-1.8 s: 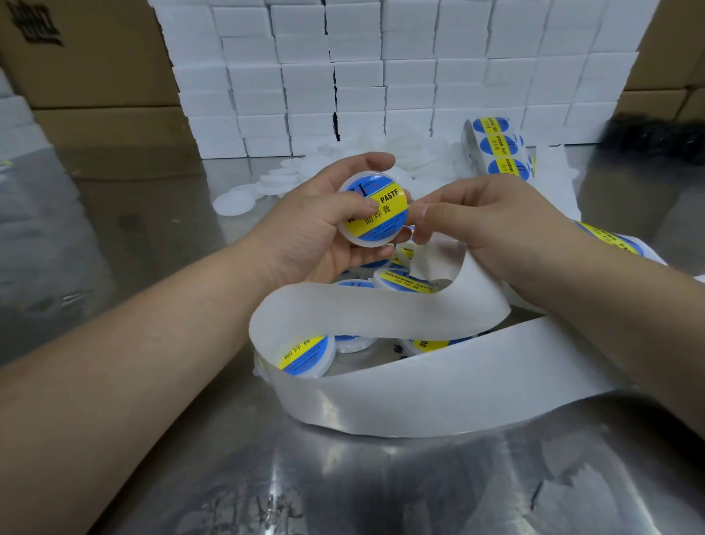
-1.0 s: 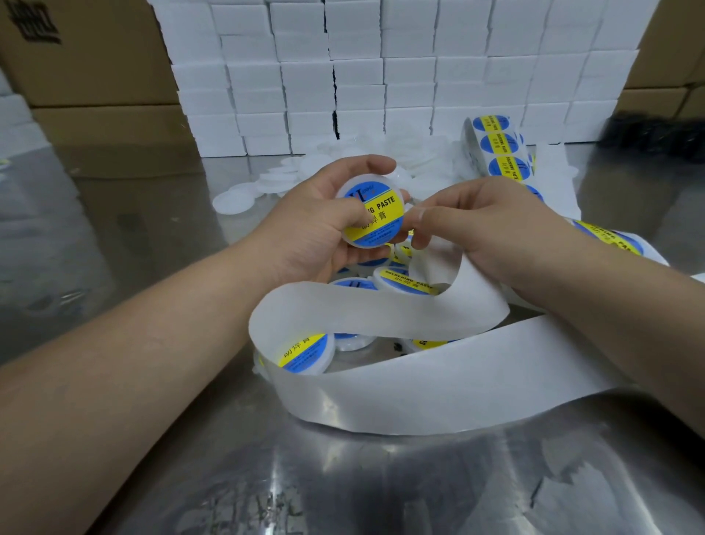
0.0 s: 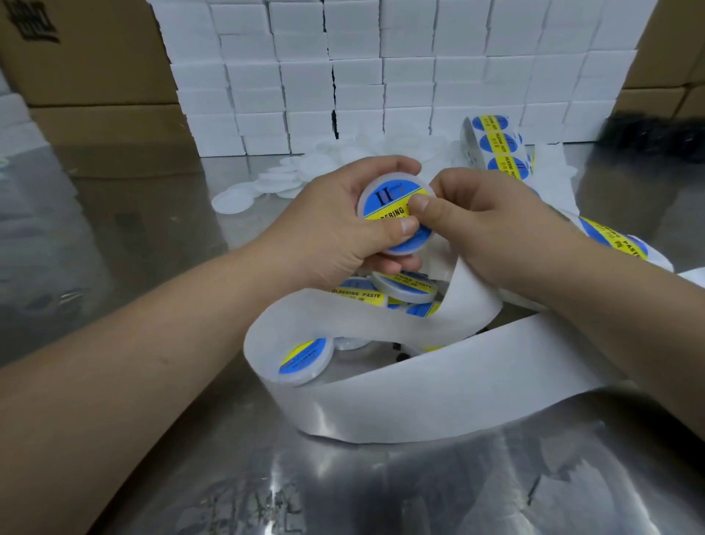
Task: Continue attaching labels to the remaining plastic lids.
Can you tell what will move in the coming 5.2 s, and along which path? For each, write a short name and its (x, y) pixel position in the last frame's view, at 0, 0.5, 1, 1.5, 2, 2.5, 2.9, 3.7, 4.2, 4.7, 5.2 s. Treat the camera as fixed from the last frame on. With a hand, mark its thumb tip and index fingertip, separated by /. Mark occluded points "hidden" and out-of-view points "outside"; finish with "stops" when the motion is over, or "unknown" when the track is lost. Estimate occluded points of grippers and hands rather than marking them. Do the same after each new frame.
white plastic lid with blue and yellow label: (397, 213) (407, 230) (373, 265) (339, 280) stops
round white plastic lid: hidden hidden hidden hidden hidden hidden hidden hidden hidden (413, 245) (448, 274)
round blue and yellow sticker: hidden hidden hidden hidden hidden hidden hidden (402, 150) (402, 158) (427, 176) (449, 193)
long white backing strip of labels: (468, 292) (464, 293) (440, 245) (442, 239) (445, 236) (433, 230) (424, 226) (366, 169) (374, 170) (462, 229) (478, 220)
left hand: (421, 221)/(430, 167) (414, 193)/(439, 183) (370, 224)/(372, 193) (348, 181)/(362, 180) (374, 183)/(371, 201) (372, 173)/(419, 172) (454, 184)/(432, 199) (322, 151)/(320, 180) (329, 142)/(344, 159) (462, 252)/(470, 246) (488, 281)/(484, 292)
right hand: (403, 193)/(422, 225) (406, 180)/(407, 225) (440, 198)/(408, 189) (427, 198)/(412, 169) (416, 200)/(404, 177) (424, 187)/(416, 164) (446, 180)/(427, 154) (409, 158)/(394, 184) (508, 132)/(476, 157) (519, 105)/(497, 142) (494, 168)/(494, 163)

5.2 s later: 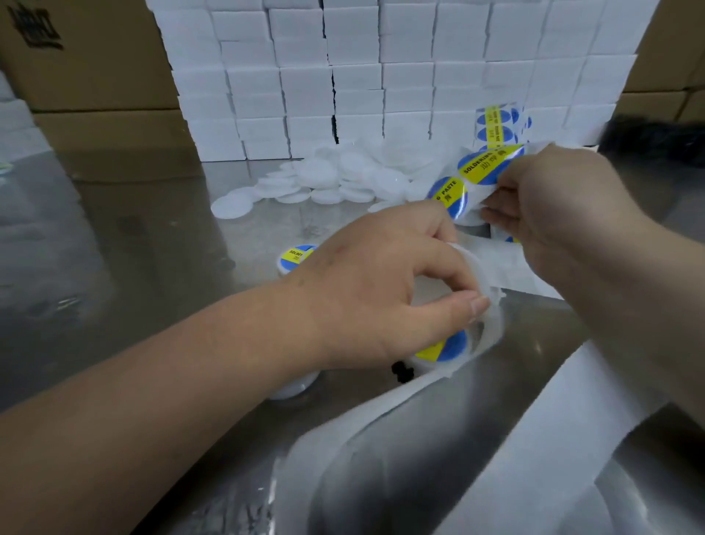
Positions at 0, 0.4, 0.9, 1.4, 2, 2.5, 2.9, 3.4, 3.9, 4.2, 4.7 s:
round white plastic lid: (443, 281) (368, 191) (372, 205) hidden hidden (364, 217) (360, 219) (359, 217) (356, 179) (348, 175) (354, 194)
round blue and yellow sticker: (446, 199) (416, 235) (409, 223) (397, 211) (343, 163) (389, 157) (391, 170) (398, 169) (415, 146) (409, 150) (393, 176)
long white backing strip of labels: (474, 226) (439, 247) (424, 237) (421, 244) (436, 191) (427, 206) (423, 242) stops
left hand: (483, 289)/(479, 300) (380, 174)/(398, 189) (410, 205)/(407, 229) (421, 197)/(408, 231) (315, 161)/(310, 203) (358, 149)/(374, 192) (374, 172)/(379, 199) (371, 149)/(386, 204) (383, 201)/(359, 165) (341, 157)/(358, 167) (359, 169)/(373, 138)
right hand: (491, 174)/(491, 169) (447, 198)/(446, 186) (423, 194)/(408, 183) (403, 195)/(399, 197) (480, 154)/(458, 157) (459, 162)/(463, 187) (431, 186)/(444, 136) (429, 174)/(429, 174) (427, 168)/(436, 168) (423, 170)/(427, 170) (406, 187)/(415, 194)

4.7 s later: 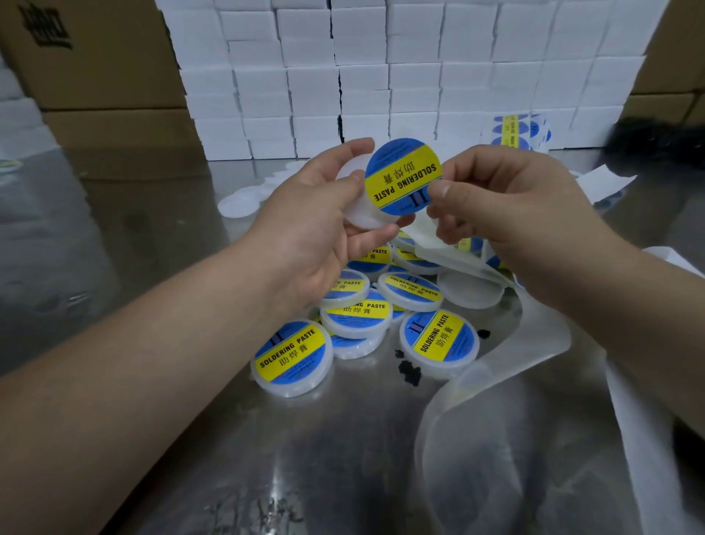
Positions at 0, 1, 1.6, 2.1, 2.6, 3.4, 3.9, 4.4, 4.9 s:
round white plastic lid: (363, 194) (392, 209) (402, 212) (400, 213) (398, 215) (394, 214) (390, 210) (397, 209) (411, 213)
round blue and yellow sticker: (403, 176) (408, 220) (408, 212) (405, 213) (402, 215) (397, 215) (393, 211) (397, 209) (411, 213)
left hand: (368, 169)/(383, 138) (375, 168)/(413, 164) (400, 193)/(424, 157) (407, 201)/(425, 159) (406, 205)/(425, 162) (396, 216)/(420, 164) (394, 223)/(416, 159) (400, 205)/(429, 149) (407, 154)/(430, 171)
right hand: (416, 188)/(426, 195) (416, 202)/(422, 136) (420, 197)/(427, 139) (419, 202)/(422, 147) (418, 206)/(417, 153) (415, 211)/(411, 161) (406, 211)/(410, 155) (434, 170)/(431, 141) (425, 182)/(457, 224)

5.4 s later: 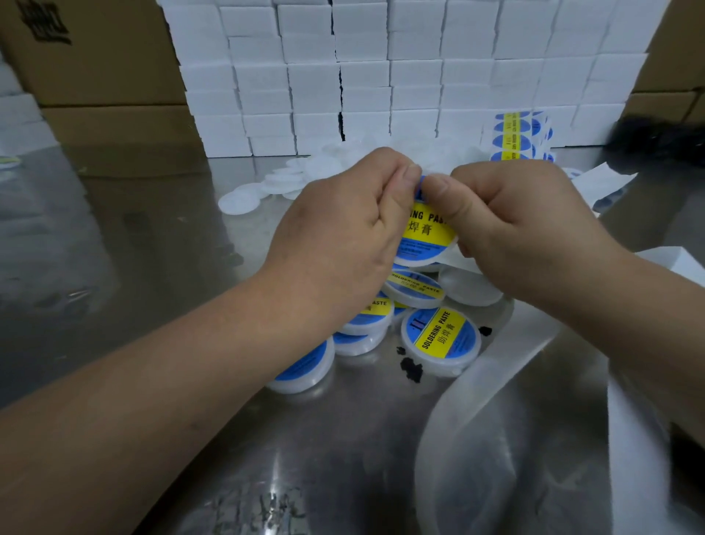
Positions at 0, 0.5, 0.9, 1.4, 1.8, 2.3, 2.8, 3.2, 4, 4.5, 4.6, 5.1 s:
round white plastic lid: (420, 224) (369, 251) hidden hidden hidden hidden hidden hidden (365, 240) stops
round blue and yellow sticker: (420, 224) (369, 250) hidden hidden hidden hidden hidden hidden (365, 239) stops
round blue and yellow sticker: hidden hidden hidden hidden (517, 236) (559, 303) (549, 323) (442, 189) (435, 236) (448, 219) (446, 220) (441, 225)
long white backing strip of labels: (456, 258) (458, 240) (447, 240) (437, 251) (448, 309) (494, 266) (493, 293) (401, 221) (390, 238) (406, 216) (406, 210) (395, 223)
left hand: (419, 159)/(423, 199) (348, 199)/(335, 241) (426, 195)/(421, 220) (445, 185)/(402, 279) (444, 148)/(524, 330) (493, 288)/(513, 243) (490, 289)/(506, 280) (392, 182)/(382, 211) (316, 184)/(336, 176) (384, 185)/(391, 148) (384, 192)/(401, 164) (380, 116)/(366, 121)
right hand: (421, 171)/(454, 230) (490, 147)/(497, 179) (504, 166)/(512, 196) (544, 159)/(544, 179) (491, 181)/(469, 189) (469, 204)/(444, 215) (440, 191)/(432, 216) (463, 134)/(471, 190) (467, 208)/(438, 228) (481, 195)/(466, 219) (473, 200)/(461, 223) (472, 197)/(461, 220)

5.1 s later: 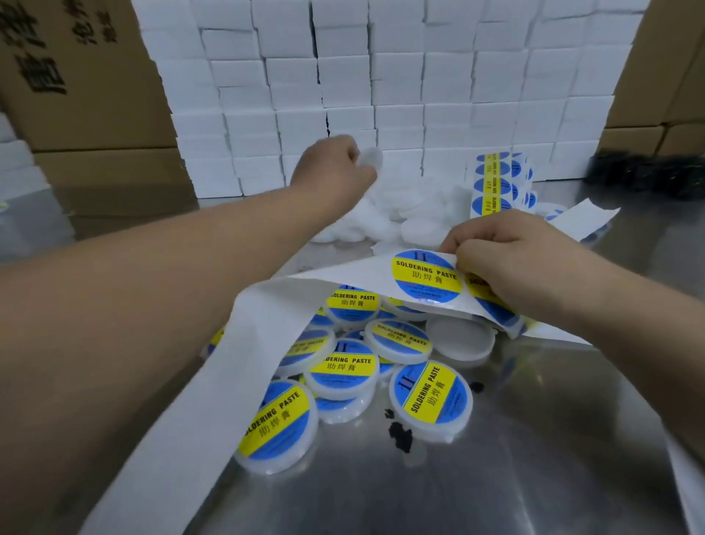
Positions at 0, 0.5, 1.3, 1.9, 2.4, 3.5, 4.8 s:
round white plastic lid: (368, 163) (379, 266) (352, 287) (360, 295) (270, 210) (290, 226) hidden
round blue and yellow sticker: (426, 276) (416, 284) (385, 287) (377, 307) (325, 203) (375, 249) (385, 268)
long white backing strip of labels: (380, 274) (438, 301) (409, 308) (397, 315) (382, 278) (387, 297) (389, 318)
left hand: (364, 163)/(350, 169) (415, 265)/(409, 249) (408, 314)/(396, 279) (419, 320)/(408, 281) (308, 185)/(303, 216) (357, 234)/(305, 199) (374, 266)/(339, 221)
right hand: (455, 249)/(446, 269) (429, 260)/(438, 281) (413, 294)/(389, 292) (398, 315)/(386, 319) (416, 261)/(418, 207) (413, 221)/(404, 280) (407, 247)/(397, 253)

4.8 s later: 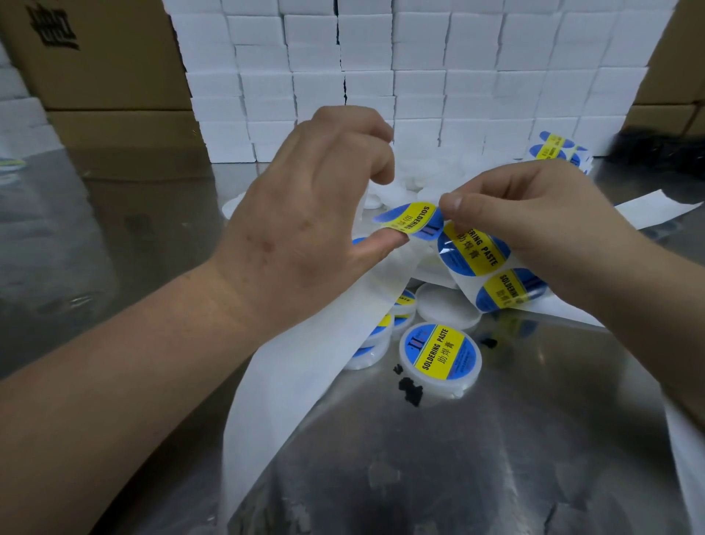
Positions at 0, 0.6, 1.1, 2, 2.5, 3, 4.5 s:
round white plastic lid: hidden hidden (322, 186) (367, 206) (383, 212) (388, 223) (386, 230)
round blue and yellow sticker: (411, 220) (409, 212) (412, 206) (399, 218) (397, 222) (395, 229) (389, 232)
long white backing strip of labels: (419, 259) (419, 262) (402, 274) stops
left hand: (399, 219)/(368, 171) (389, 235)/(361, 177) (311, 156)/(348, 140) (355, 176)/(392, 154) (399, 211)/(416, 163) (406, 211)/(425, 170) (386, 223)/(426, 184)
right hand: (435, 196)/(423, 206) (438, 210)/(439, 230) (435, 204)/(436, 216) (423, 217)/(422, 233) (424, 217)/(424, 234) (420, 217)/(418, 231) (421, 218)/(424, 238)

